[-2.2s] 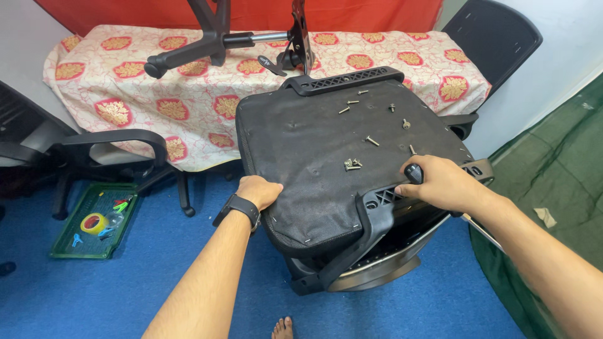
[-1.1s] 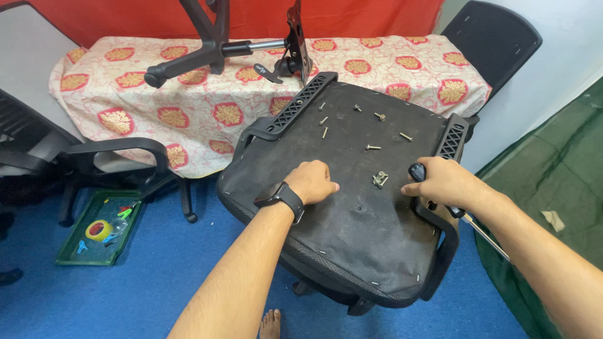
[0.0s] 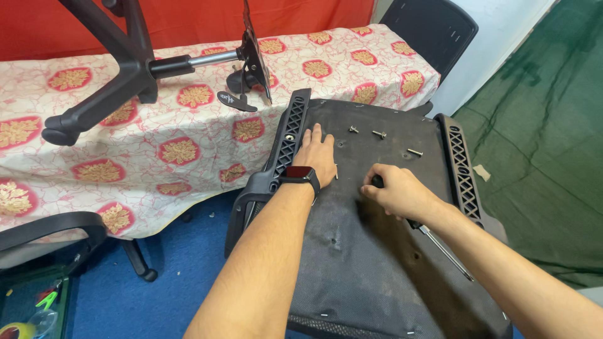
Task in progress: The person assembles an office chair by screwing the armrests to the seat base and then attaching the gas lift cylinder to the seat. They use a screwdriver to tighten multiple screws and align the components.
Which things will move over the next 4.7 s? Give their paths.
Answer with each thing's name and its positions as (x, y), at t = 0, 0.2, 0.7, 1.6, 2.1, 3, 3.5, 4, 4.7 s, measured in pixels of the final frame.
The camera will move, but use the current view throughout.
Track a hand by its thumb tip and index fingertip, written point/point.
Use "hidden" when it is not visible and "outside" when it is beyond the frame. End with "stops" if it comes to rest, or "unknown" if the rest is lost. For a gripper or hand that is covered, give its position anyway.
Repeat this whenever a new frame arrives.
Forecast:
black-handled screwdriver: (418, 224) (395, 211) (379, 208) (403, 226) (406, 229) stops
left hand: (330, 166)/(327, 141) (325, 159)/(324, 148) (339, 179)/(333, 163) (351, 202)/(344, 198) (354, 212)/(343, 208) (358, 217)/(343, 209) (353, 211)/(342, 207) (358, 215)/(344, 211) (353, 218)/(349, 211)
right hand: (364, 189)/(369, 188) (343, 181)/(348, 173) (339, 178)/(339, 167) (358, 211)/(353, 200) (366, 220)/(361, 215) (358, 220)/(353, 207) (359, 215)/(350, 203) (354, 214)/(358, 211) (364, 221)/(372, 212)

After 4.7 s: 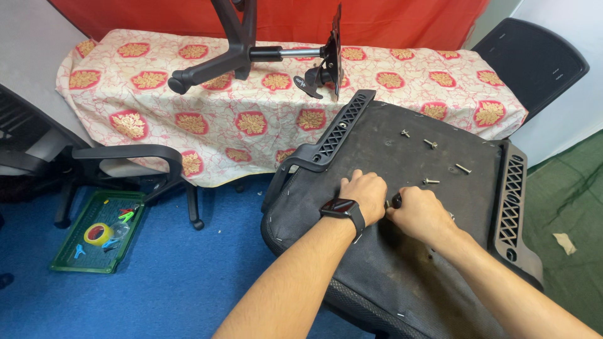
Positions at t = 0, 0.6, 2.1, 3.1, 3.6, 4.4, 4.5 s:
black-handled screwdriver: (429, 235) (444, 227) (465, 194) (438, 216) (446, 246) (488, 216) (487, 218)
silver screw with washer: (431, 143) (431, 143) (424, 145) (395, 219) stops
left hand: (380, 206)/(378, 200) (375, 194)/(380, 187) (399, 149)/(403, 148) (380, 178)/(380, 174) (377, 200)/(380, 196) (342, 187)/(340, 175) (338, 182)/(336, 169)
right hand: (390, 212)/(400, 208) (402, 195)/(404, 193) (428, 167)/(432, 151) (400, 192)/(403, 186) (402, 229)/(404, 220) (460, 194)/(458, 187) (459, 196)/(460, 190)

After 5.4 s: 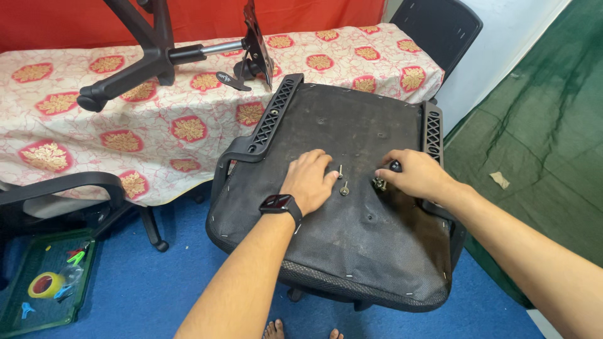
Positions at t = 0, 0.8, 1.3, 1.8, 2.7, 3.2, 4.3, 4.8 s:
black-handled screwdriver: (426, 198) (411, 218) (430, 205) (420, 226) (407, 196) (331, 175) (281, 111) (254, 84)
bunch of silver screws: (379, 183) (380, 197) (382, 205) (376, 211) stops
left hand: (336, 174)/(329, 159) (354, 203)/(360, 191) (331, 185)/(327, 175) (358, 193)/(357, 190) (323, 167)/(319, 155) (245, 144)/(241, 134) (216, 95)/(214, 93) (207, 73)/(211, 78)
right hand: (379, 173)/(385, 163) (374, 208)/(373, 196) (394, 184)/(400, 174) (380, 198)/(382, 196) (355, 169)/(365, 169) (285, 141)/(295, 151) (240, 83)/(251, 94) (224, 57)/(229, 64)

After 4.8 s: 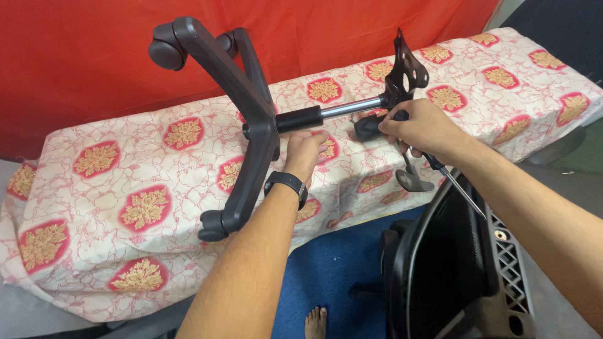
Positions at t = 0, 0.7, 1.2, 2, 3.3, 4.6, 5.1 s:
black-handled screwdriver: (440, 167) (396, 151) (389, 144) (484, 138) outside outside outside
wheeled chair base with gas lift: (298, 120) (299, 124) (298, 123) (336, 70) outside outside outside
left hand: (326, 135)/(326, 138) (306, 121)/(301, 123) (305, 120)/(301, 120) (341, 62)/(338, 69) outside outside outside
right hand: (383, 126)/(384, 133) (358, 128)/(355, 106) (365, 125)/(362, 116) (432, 113)/(443, 90) outside outside outside

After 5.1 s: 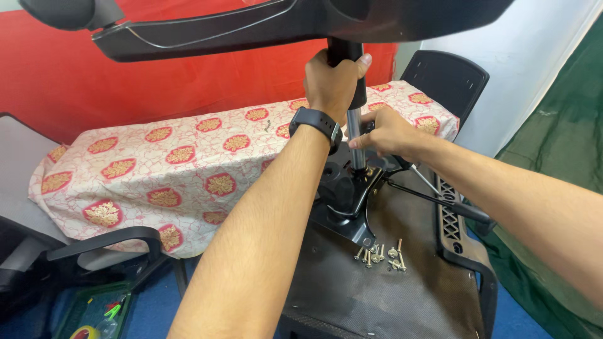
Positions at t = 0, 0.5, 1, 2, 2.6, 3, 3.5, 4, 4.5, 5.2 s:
black-handled screwdriver: (407, 164) (403, 164) (409, 162) (412, 161) (432, 179) (452, 236) (448, 248) (445, 250) (450, 251) (452, 254)
wheeled chair base with gas lift: (349, 75) (357, 77) (357, 85) (367, 92) (363, 89) (367, 97) (371, 100) (369, 106) stops
left hand: (366, 57)/(353, 61) (380, 63)/(358, 66) (380, 76)/(351, 67) (393, 84)/(361, 75) (363, 101)/(344, 85) (313, 193)/(314, 191) (312, 225)/(319, 211) (312, 221)/(321, 213) (317, 217)/(320, 215) (315, 213)/(315, 214)
right hand: (351, 146)/(349, 139) (356, 143)/(353, 133) (362, 145)/(361, 140) (364, 143)/(366, 140) (372, 160)/(376, 155) (394, 223)/(397, 226) (392, 228)/(396, 230) (391, 231)/(396, 232) (395, 232)/(399, 232) (388, 228)/(396, 229)

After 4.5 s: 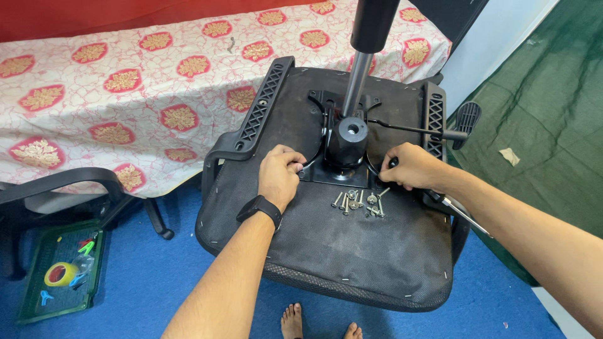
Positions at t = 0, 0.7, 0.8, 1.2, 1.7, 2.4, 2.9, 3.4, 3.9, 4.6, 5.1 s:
black-handled screwdriver: (438, 197) (440, 200) (437, 199) (429, 202) (428, 202) (433, 202) (437, 206) (444, 219) (441, 207) (432, 208) (431, 206)
wheeled chair base with gas lift: (373, 25) (375, 23) (372, 22) (369, 20) (360, 31) (359, 39) (358, 38) (358, 38) (358, 38) (354, 35) (349, 43)
left hand: (300, 163)/(303, 160) (299, 159)/(299, 159) (298, 160)/(297, 161) (292, 161)/(294, 162) (283, 167)/(290, 167) (286, 174)/(291, 169) (347, 195)/(337, 187) (371, 205)/(362, 191) (318, 181)/(311, 167) (279, 190)/(289, 173) (276, 187)/(283, 178)
right hand: (383, 177)/(387, 178) (377, 174)/(384, 175) (376, 172)/(383, 173) (374, 173)/(381, 175) (372, 178)/(378, 179) (373, 180)/(375, 181) (379, 191)/(383, 183) (382, 203)/(382, 189) (383, 180)/(379, 174) (374, 184)/(375, 182) (374, 188)/(371, 187)

